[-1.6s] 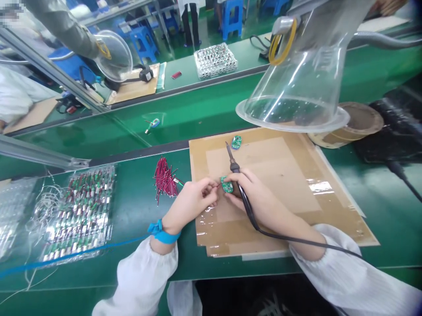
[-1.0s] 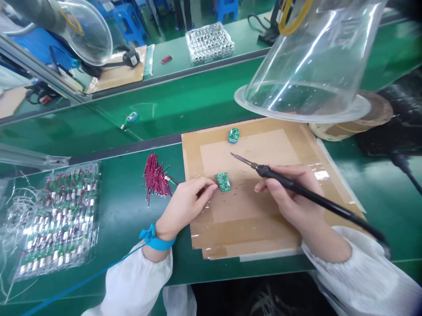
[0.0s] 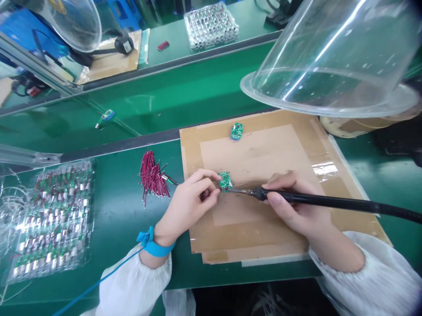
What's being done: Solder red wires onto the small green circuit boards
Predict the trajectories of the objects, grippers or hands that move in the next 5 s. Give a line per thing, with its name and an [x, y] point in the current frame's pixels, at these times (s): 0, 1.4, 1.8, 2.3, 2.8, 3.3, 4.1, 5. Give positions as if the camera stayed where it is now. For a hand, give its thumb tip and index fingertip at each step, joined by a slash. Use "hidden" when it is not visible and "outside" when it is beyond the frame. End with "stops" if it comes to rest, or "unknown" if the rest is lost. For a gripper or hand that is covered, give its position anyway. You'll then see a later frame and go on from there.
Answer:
black soldering iron: [293, 197] [289, 200] [262, 184] [237, 195] [247, 189] [252, 192] [252, 193] [250, 197]
small green circuit board: [225, 180] [225, 180] [225, 181] [220, 190] [218, 189] [220, 189] [223, 188] [224, 187]
short red wire: [222, 190] [220, 188] [217, 191] [204, 180] [215, 172] stops
left hand: [216, 191]/[214, 199] [216, 190]/[213, 198] [217, 191]/[217, 192] [173, 184]/[175, 182] [208, 182]/[207, 179] [227, 194]/[227, 194] [224, 191]/[219, 194] [223, 192]/[220, 195]
right hand: [266, 196]/[267, 191] [264, 197]/[265, 191] [247, 182]/[238, 175] [230, 194]/[216, 190] [231, 190]/[225, 181] [231, 192]/[233, 192] [229, 193]/[231, 192] [230, 191]/[229, 192]

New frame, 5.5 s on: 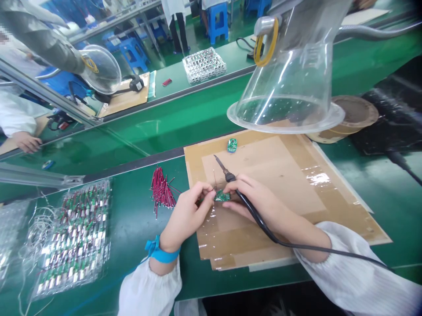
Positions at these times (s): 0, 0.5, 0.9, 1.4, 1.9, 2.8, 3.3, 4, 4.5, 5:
black soldering iron: [245, 198] [245, 199] [246, 199] [257, 194] [263, 194] [268, 192] [269, 193] [289, 198] [287, 204] [287, 204]
right hand: [227, 202]/[226, 195] [231, 199]/[223, 193] [232, 197]/[224, 193] [240, 190]/[233, 183] [246, 191]/[244, 178] [249, 191]/[249, 177] [248, 192]/[249, 177] [268, 193]/[268, 193] [264, 199]/[266, 200] [262, 199]/[265, 201]

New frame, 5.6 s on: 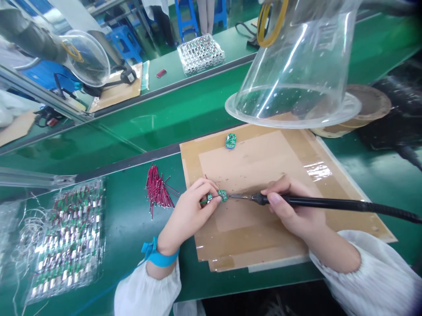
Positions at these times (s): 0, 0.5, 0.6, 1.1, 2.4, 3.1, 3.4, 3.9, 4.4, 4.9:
black soldering iron: [291, 201] [290, 201] [290, 201] [289, 200] [292, 197] [292, 197] [286, 191] [275, 199] [269, 205] [269, 205]
small silver component with leads: [208, 198] [209, 199] [209, 199] [209, 199] [207, 198] [206, 197] [206, 196] [214, 201] [226, 213] [225, 211]
left hand: [218, 198]/[218, 202] [218, 198]/[218, 202] [218, 198]/[218, 202] [218, 199]/[218, 203] [218, 197]/[217, 202] [216, 195]/[216, 199] [216, 194]/[217, 197] [226, 203]/[227, 203] [239, 212]/[241, 210] [237, 209]/[239, 209]
right hand: [267, 195]/[270, 200] [265, 196]/[266, 199] [264, 196]/[265, 199] [264, 194]/[266, 199] [269, 189]/[269, 192] [268, 190]/[268, 193] [265, 190]/[260, 184] [253, 197]/[245, 194] [247, 207]/[243, 202] [246, 206]/[244, 203]

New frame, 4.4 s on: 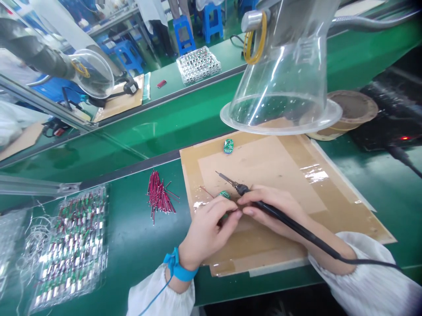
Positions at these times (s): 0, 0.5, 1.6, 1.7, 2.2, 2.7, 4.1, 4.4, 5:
black soldering iron: [265, 207] [265, 207] [266, 209] [266, 209] [266, 209] [269, 210] [268, 228] [260, 234] [256, 234]
small silver component with leads: [225, 216] [224, 215] [233, 212] [233, 212] [233, 213] [234, 213] [188, 211] [189, 216] [189, 216]
left hand: [238, 215]/[239, 213] [235, 212]/[237, 212] [238, 213]/[241, 213] [238, 213]/[241, 213] [239, 213]/[241, 213] [238, 215]/[238, 213] [199, 209]/[198, 215] [199, 215]/[199, 219] [198, 215]/[199, 219]
right hand: [244, 210]/[240, 205] [244, 209]/[242, 206] [245, 209]/[243, 209] [245, 209]/[243, 209] [245, 209]/[243, 209] [249, 209]/[247, 212] [246, 222]/[248, 217] [241, 226]/[241, 224] [236, 227]/[236, 223]

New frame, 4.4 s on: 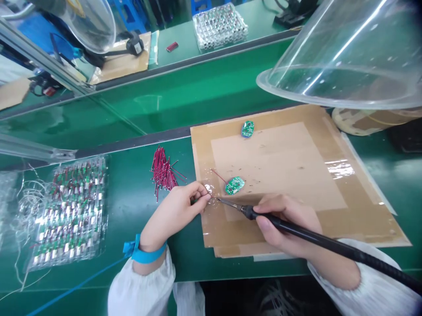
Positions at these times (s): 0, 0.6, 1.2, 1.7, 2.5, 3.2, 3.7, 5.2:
black soldering iron: [282, 225] [275, 223] [279, 224] [367, 235] [336, 238] [335, 238] [336, 235] [334, 232]
small silver component with leads: [196, 197] [196, 197] [197, 198] [240, 205] [233, 207] stops
left hand: [207, 197]/[207, 202] [207, 198]/[206, 201] [208, 197]/[206, 202] [247, 205]/[245, 209] [244, 202]/[243, 205] [242, 202]/[242, 204] [243, 201]/[242, 204] [241, 199]/[240, 201]
right hand: [259, 214]/[260, 212] [251, 214]/[252, 210] [256, 215]/[257, 212] [336, 221]/[340, 218] [305, 226]/[310, 222] [304, 223]/[307, 221] [305, 223]/[309, 221] [303, 219]/[307, 218]

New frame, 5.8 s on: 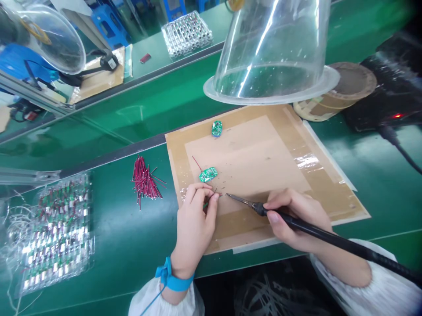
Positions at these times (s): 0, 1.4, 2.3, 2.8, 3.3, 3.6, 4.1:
black soldering iron: [290, 220] [296, 183] [280, 168] [259, 182] stops
small silver component with leads: [206, 204] [194, 193] [190, 189] [207, 189] [217, 188] stops
left hand: [214, 196]/[215, 199] [205, 185]/[205, 189] [199, 177]/[198, 182] [218, 184]/[217, 187] [227, 185]/[227, 188] [230, 185]/[229, 192] [226, 184]/[227, 191]
right hand: [267, 212]/[271, 210] [277, 175]/[275, 174] [261, 163]/[260, 162] [238, 185]/[233, 181] [233, 187]/[235, 189] [236, 187]/[237, 188] [238, 188]/[240, 190]

